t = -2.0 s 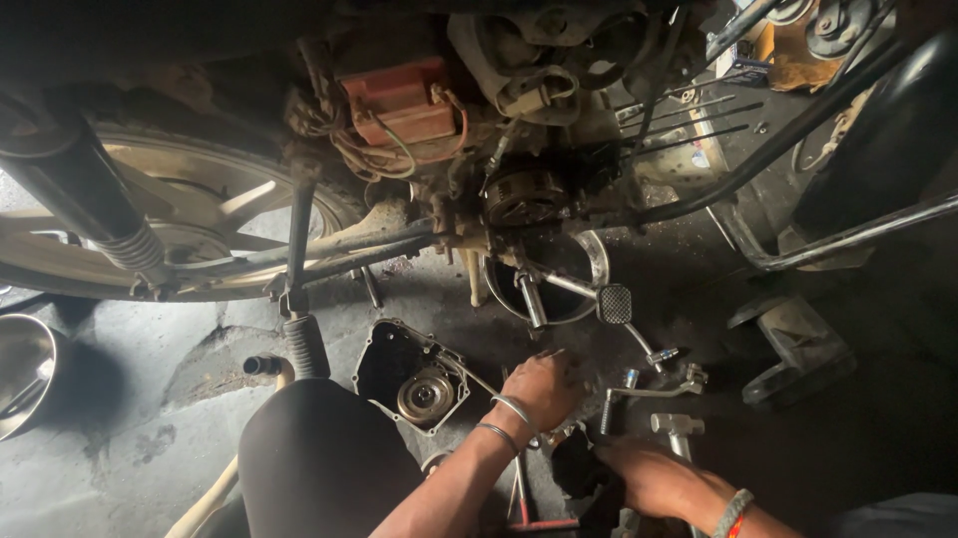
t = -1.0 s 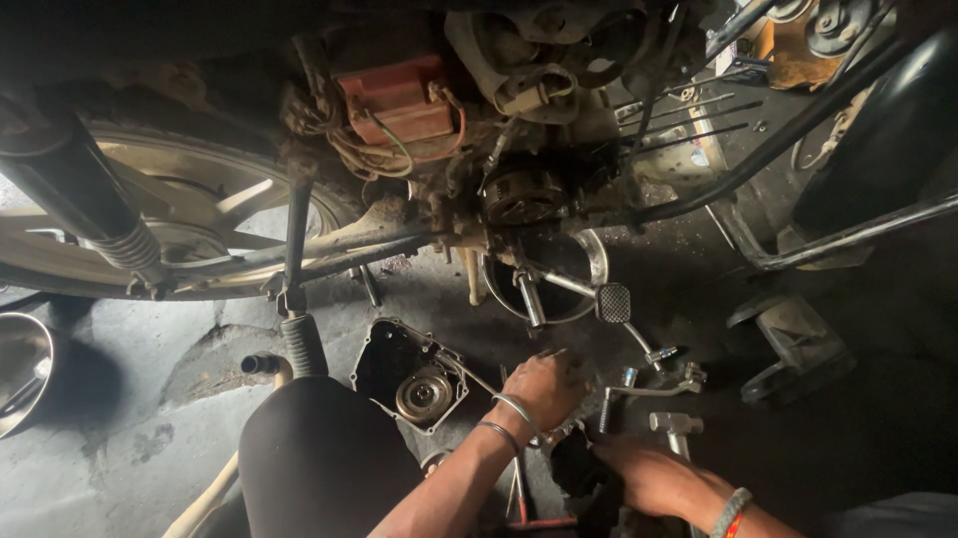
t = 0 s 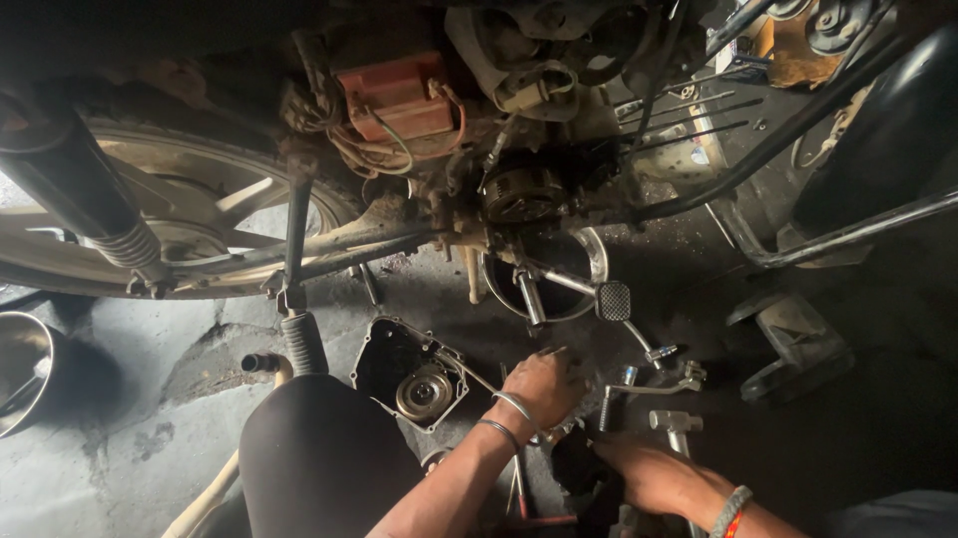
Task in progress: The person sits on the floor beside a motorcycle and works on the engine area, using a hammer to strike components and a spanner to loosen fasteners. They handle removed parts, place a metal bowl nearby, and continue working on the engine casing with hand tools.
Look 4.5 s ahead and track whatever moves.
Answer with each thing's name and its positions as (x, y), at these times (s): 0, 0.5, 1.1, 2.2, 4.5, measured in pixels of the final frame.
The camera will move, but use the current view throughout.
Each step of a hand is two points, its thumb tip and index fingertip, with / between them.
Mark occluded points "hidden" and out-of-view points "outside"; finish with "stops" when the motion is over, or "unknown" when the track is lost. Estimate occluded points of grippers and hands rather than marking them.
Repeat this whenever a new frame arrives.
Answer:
left hand: (585, 380)/(581, 359) (587, 382)/(583, 358) (584, 380)/(577, 366) (589, 382)/(578, 364) (513, 320)/(526, 293)

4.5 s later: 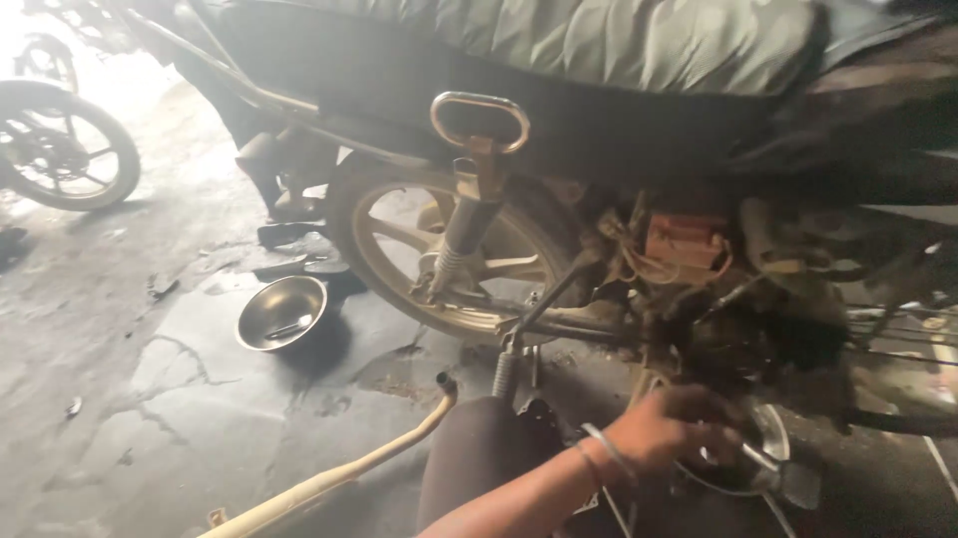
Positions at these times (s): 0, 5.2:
left hand: (724, 438)/(737, 424) (735, 490)/(737, 489)

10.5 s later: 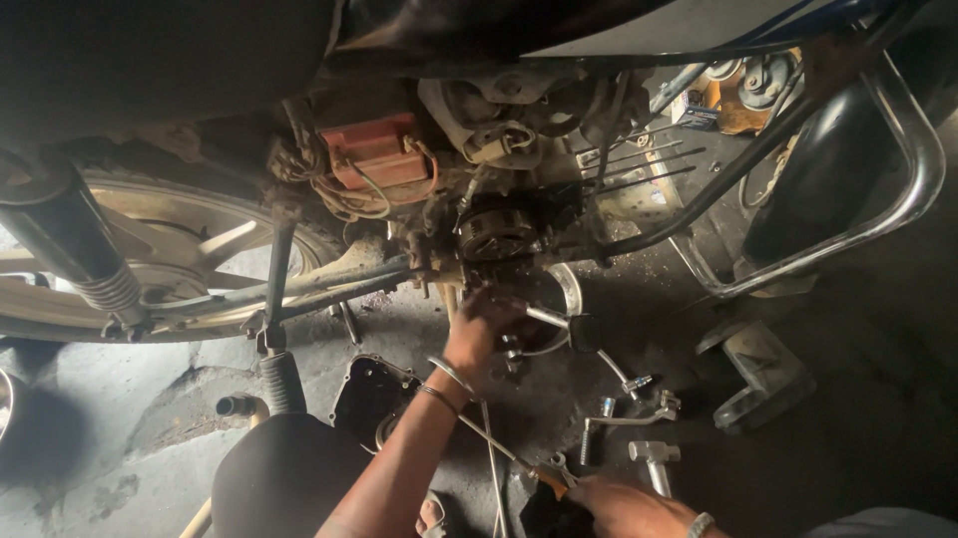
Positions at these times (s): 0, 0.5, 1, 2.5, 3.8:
left hand: (512, 310)/(516, 296) (488, 282)/(493, 272) (509, 271)/(503, 251) (555, 287)/(553, 272) (549, 282)/(552, 271)
right hand: (596, 517)/(577, 492) (583, 500)/(574, 502) (586, 504)/(576, 501) (604, 510)/(582, 509) (599, 518)/(588, 518)

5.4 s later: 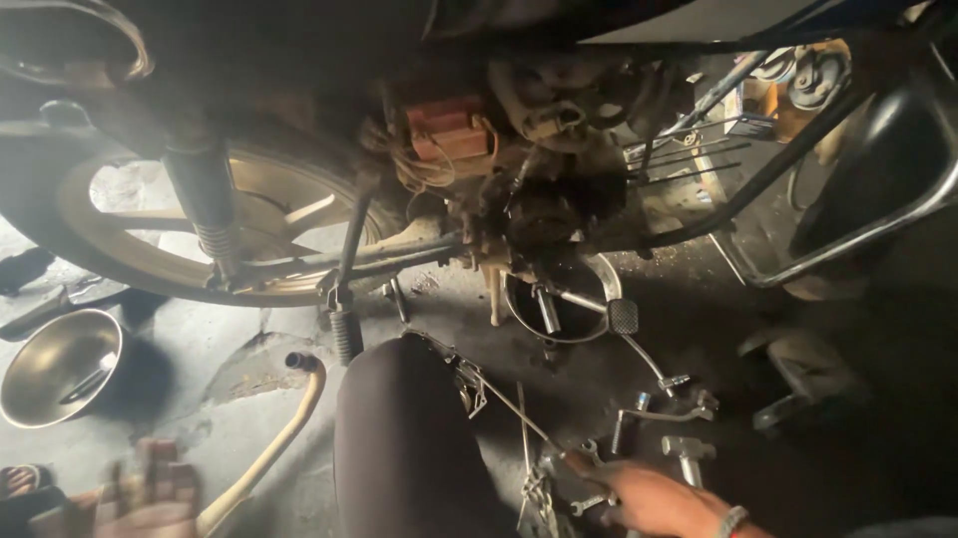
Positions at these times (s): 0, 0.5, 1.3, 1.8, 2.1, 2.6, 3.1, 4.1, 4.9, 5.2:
steel T-handle socket wrench: hidden hidden (619, 387) (563, 352) (557, 334) (555, 338) (558, 334) (557, 324) stops
right hand: (614, 520)/(585, 472) (606, 524)/(588, 477) (648, 439)/(642, 444) (578, 392)/(566, 383) (567, 371)/(555, 360) (557, 374)/(547, 358) (562, 364)/(546, 351) (554, 358)/(545, 349) (549, 356)/(552, 365) (550, 357)/(546, 355)

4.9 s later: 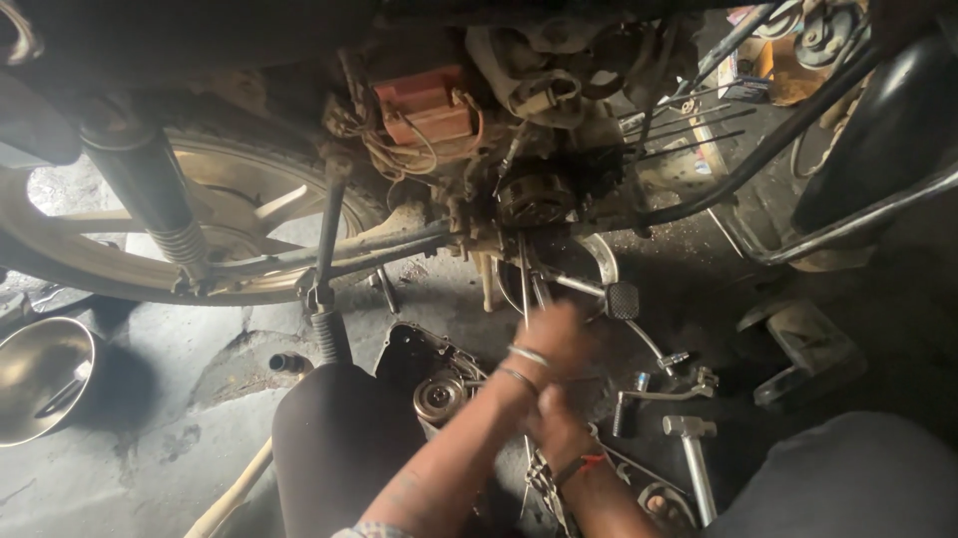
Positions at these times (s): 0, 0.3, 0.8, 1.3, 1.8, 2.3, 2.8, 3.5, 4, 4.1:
steel T-handle socket wrench: (528, 311) (525, 316) (544, 322) (525, 291) (511, 300) (511, 301) (511, 306) (512, 311) (517, 301) (520, 304)
left hand: (586, 335)/(566, 338) (624, 398)/(609, 398) (607, 361)/(598, 355) (523, 348)/(533, 345) (514, 354)/(509, 347) (509, 344)/(503, 351) (517, 330)/(510, 334) (507, 325)/(505, 324) (511, 313)/(506, 315) (513, 310)/(512, 307)
right hand: (521, 351)/(524, 360) (521, 353)/(516, 351) (565, 341)/(581, 348) (505, 361)/(558, 302) (470, 429)/(486, 360) (510, 399)/(519, 394) (468, 421)/(494, 372) (507, 401)/(510, 392) (454, 418)/(460, 391) (456, 413)/(476, 369)

